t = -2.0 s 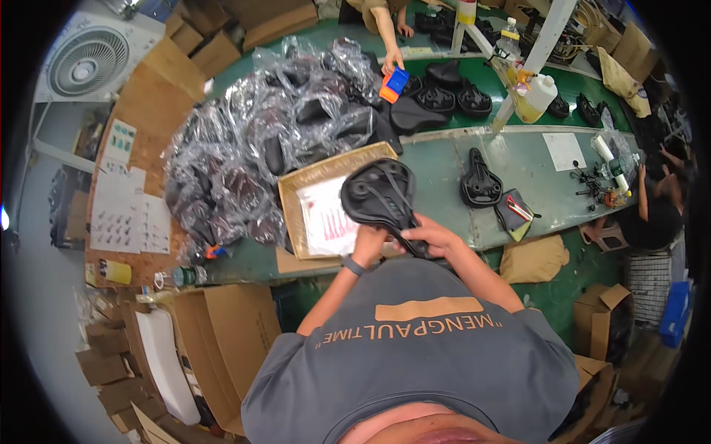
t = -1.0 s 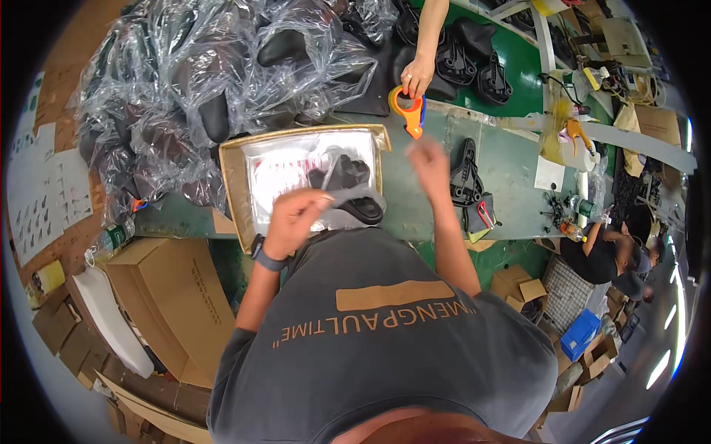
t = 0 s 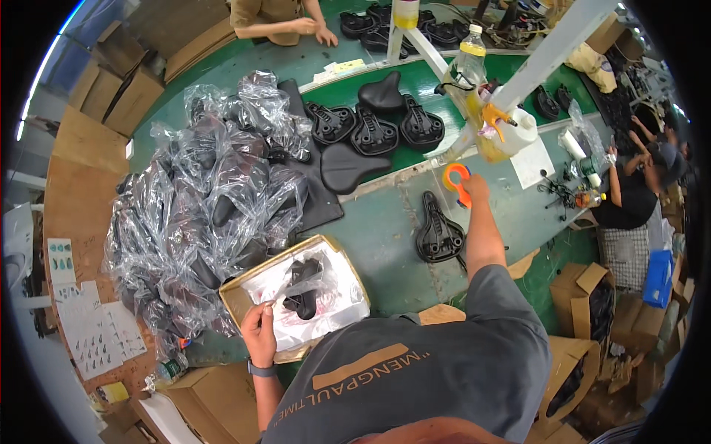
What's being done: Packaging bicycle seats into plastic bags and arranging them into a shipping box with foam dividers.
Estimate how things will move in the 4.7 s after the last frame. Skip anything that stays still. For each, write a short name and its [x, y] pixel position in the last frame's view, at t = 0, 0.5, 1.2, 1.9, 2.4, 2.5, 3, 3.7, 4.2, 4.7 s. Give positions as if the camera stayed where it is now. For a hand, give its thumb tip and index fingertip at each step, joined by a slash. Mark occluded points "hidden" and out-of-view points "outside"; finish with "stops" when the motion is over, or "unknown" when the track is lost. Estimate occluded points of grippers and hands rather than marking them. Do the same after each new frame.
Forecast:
black bicycle seat: [303, 285] [289, 289] [156, 221] hidden hidden hidden hidden hidden hidden hidden
clear plastic bag: [298, 284] [287, 280] [160, 215] hidden hidden hidden hidden hidden hidden hidden
black bicycle seat: [438, 233] [438, 233] [438, 233] [442, 233] [395, 286] [402, 291] [411, 279] [401, 282] [405, 267] [307, 326]
clear plastic bag: hidden hidden hidden hidden hidden hidden hidden hidden [307, 291] [300, 342]
left hand: [269, 308]/[272, 303] [267, 299]/[269, 294] [189, 263]/[183, 242] [197, 268]/[179, 264] [344, 284]/[334, 278] [345, 277]/[339, 275] [356, 273]/[349, 269] [343, 271]/[347, 272] [299, 291]/[302, 290] [326, 332]/[322, 322]
right hand: [463, 178]/[470, 180] [366, 246]/[350, 264] [285, 322]/[269, 294] [428, 207]/[444, 195] [406, 286]/[423, 279] [407, 314]/[423, 300] [420, 308]/[429, 296] [438, 312]/[440, 294] [410, 295]/[412, 288] [343, 361]/[323, 341]

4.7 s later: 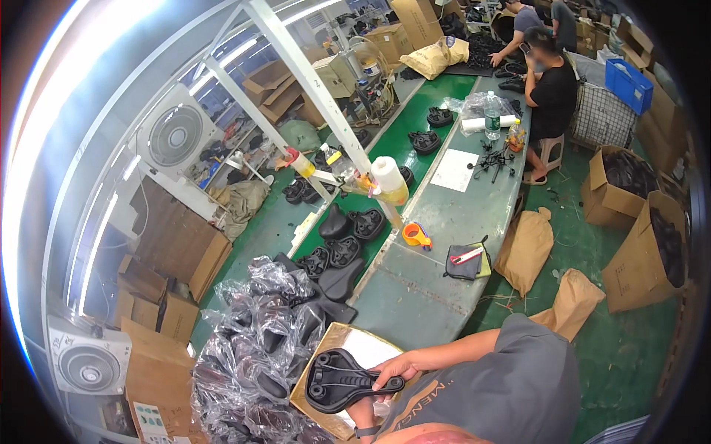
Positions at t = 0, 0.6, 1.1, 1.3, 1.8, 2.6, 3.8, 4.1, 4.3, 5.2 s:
black bicycle seat: [344, 381] [313, 403] outside outside [261, 436] hidden hidden hidden hidden hidden
clear plastic bag: [353, 402] outside [268, 428] [252, 440] [269, 431] hidden hidden hidden hidden hidden
black bicycle seat: [340, 281] [340, 281] [340, 281] [340, 281] [340, 281] [340, 281] [432, 310] [435, 315] [420, 327] [358, 385]
clear plastic bag: hidden hidden hidden hidden hidden hidden [351, 381] [351, 381] [351, 381] [351, 405]
left hand: [368, 385]/[362, 380] outside outside outside/[264, 438] [290, 428]/[286, 429] [401, 378]/[390, 371] [387, 354]/[383, 359] [374, 357]/[374, 360] [364, 372]/[357, 371] [374, 408]/[378, 406]
right hand: [376, 388]/[362, 386] [359, 420]/[347, 412] [309, 443]/[295, 427] outside [441, 377]/[431, 356] [382, 291]/[379, 278] [436, 320]/[441, 326] [433, 327]/[437, 333] [421, 341]/[425, 345] [373, 409]/[367, 399]

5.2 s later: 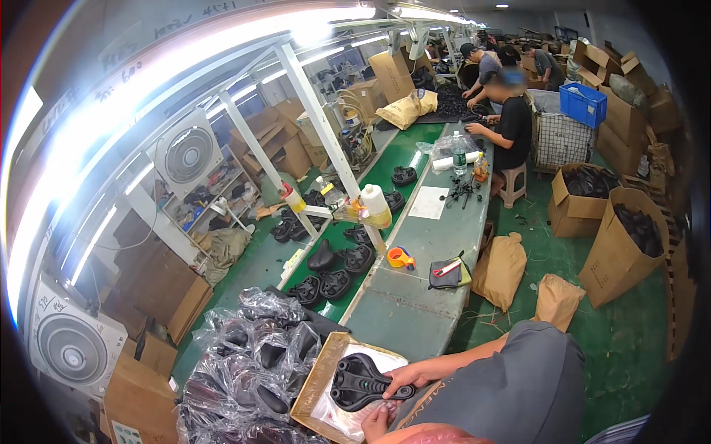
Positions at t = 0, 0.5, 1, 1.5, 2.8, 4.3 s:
black bicycle seat: [364, 383] [381, 335] [379, 321] [402, 263] [371, 318] [371, 318]
clear plastic bag: [358, 408] [367, 395] [369, 375] [364, 332] [372, 316] [372, 316]
black bicycle seat: [357, 259] [357, 259] [357, 259] [357, 259] [352, 274] [427, 331]
clear plastic bag: hidden hidden hidden hidden [357, 389] [335, 387]
left hand: [383, 406]/[386, 405] [338, 374]/[346, 378] [361, 358]/[365, 363] [322, 335]/[327, 332] [390, 377]/[376, 377] [323, 400]/[320, 401]
right hand: [386, 397]/[377, 392] [410, 360]/[397, 351] [409, 341]/[393, 336] [423, 291]/[410, 287] [339, 268]/[352, 264] [434, 333]/[437, 335]

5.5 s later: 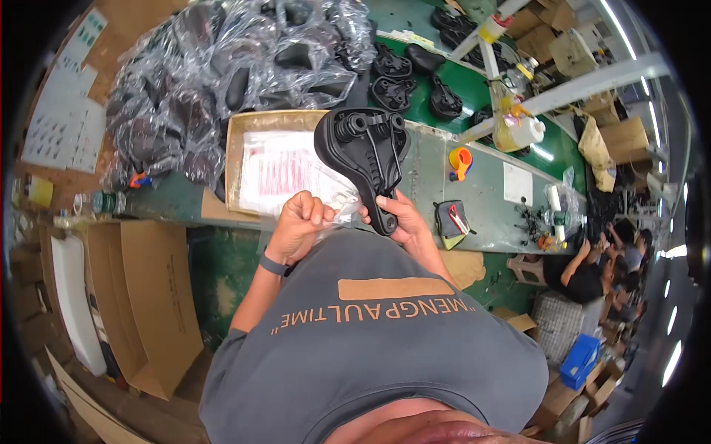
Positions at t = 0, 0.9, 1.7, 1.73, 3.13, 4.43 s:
black bicycle seat: [364, 155] [457, 166] [413, 201] [413, 203] [420, 175] [420, 175]
clear plastic bag: [331, 213] [382, 167] [416, 201] [416, 201] [417, 178] [417, 178]
black bicycle seat: [392, 92] [392, 92] [392, 92] [392, 92] [398, 110] [389, 227]
clear plastic bag: hidden hidden hidden hidden [311, 164] [296, 170]
left hand: [328, 221]/[311, 211] [359, 177]/[369, 171] [411, 233]/[412, 232] [408, 223]/[408, 223] [344, 252]/[337, 237] [326, 170]/[327, 173]
right hand: [378, 202]/[369, 186] [437, 208]/[435, 186] [411, 223]/[414, 213] [413, 225]/[412, 216] [431, 118]/[406, 114] [389, 232]/[379, 239]

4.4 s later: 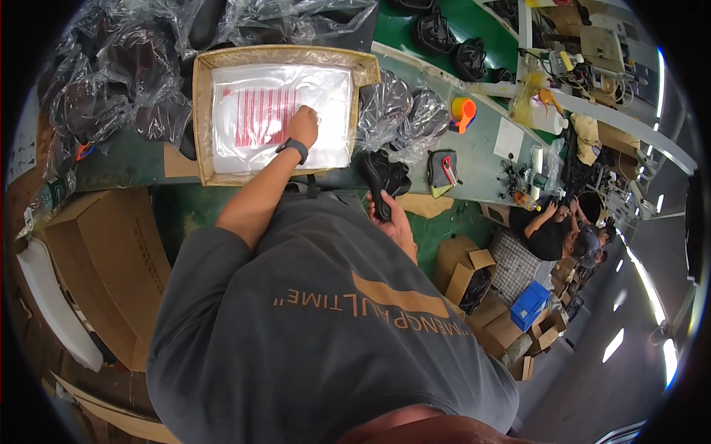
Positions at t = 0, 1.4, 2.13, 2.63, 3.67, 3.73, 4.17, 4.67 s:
black bicycle seat: [382, 180] [211, 350] [143, 363] [84, 351] [71, 346] [63, 330] [143, 305] [152, 297]
clear plastic bag: [278, 117] [236, 291] [162, 356] [89, 338] [74, 342] [67, 323] [147, 304] [153, 296]
bagged bicycle seat: hidden hidden [158, 125] [158, 125] [126, 88] [97, 107] [117, 260] [142, 288]
left hand: [313, 111]/[313, 113] [200, 285]/[207, 279] [136, 356]/[140, 350] [104, 346]/[101, 335] [81, 365]/[78, 340] [76, 355]/[75, 324] [147, 306]/[151, 300] [154, 294]/[150, 292]
right hand: [384, 190]/[372, 194] [260, 275]/[245, 249] [163, 317]/[128, 311] [105, 323]/[90, 320] [98, 102]/[110, 92] [81, 122]/[92, 117] [97, 261]/[95, 255] [132, 291]/[134, 288]

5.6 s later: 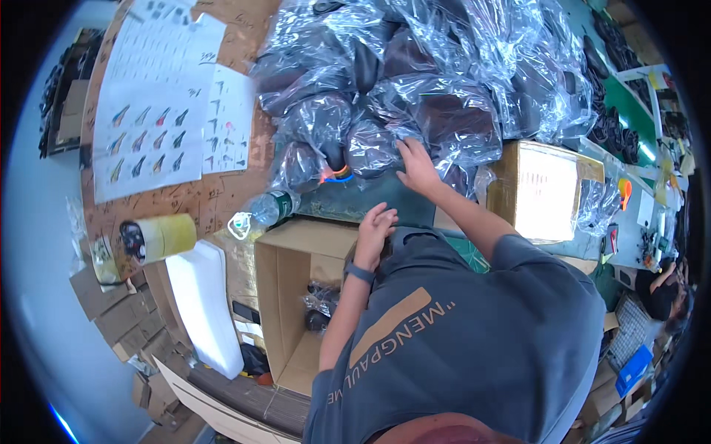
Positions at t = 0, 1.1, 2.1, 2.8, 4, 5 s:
bagged bicycle seat: [375, 144] [286, 283] [318, 291] hidden hidden [292, 321]
bagged bicycle seat: [458, 131] [452, 224] [310, 279] hidden hidden [294, 305]
bagged bicycle seat: hidden hidden hidden [422, 118] [306, 298] [287, 284]
bagged bicycle seat: hidden hidden hidden hidden [425, 203] [412, 189]
left hand: [388, 214]/[383, 204] [335, 308]/[364, 261] [346, 290]/[339, 284] [367, 224]/[345, 201] [319, 323]/[317, 307] [203, 299]/[200, 299]
right hand: [406, 170]/[405, 140] [449, 212]/[444, 217] [328, 264]/[330, 261] [448, 131]/[454, 103] [444, 227]/[445, 187] [430, 213]/[435, 196]

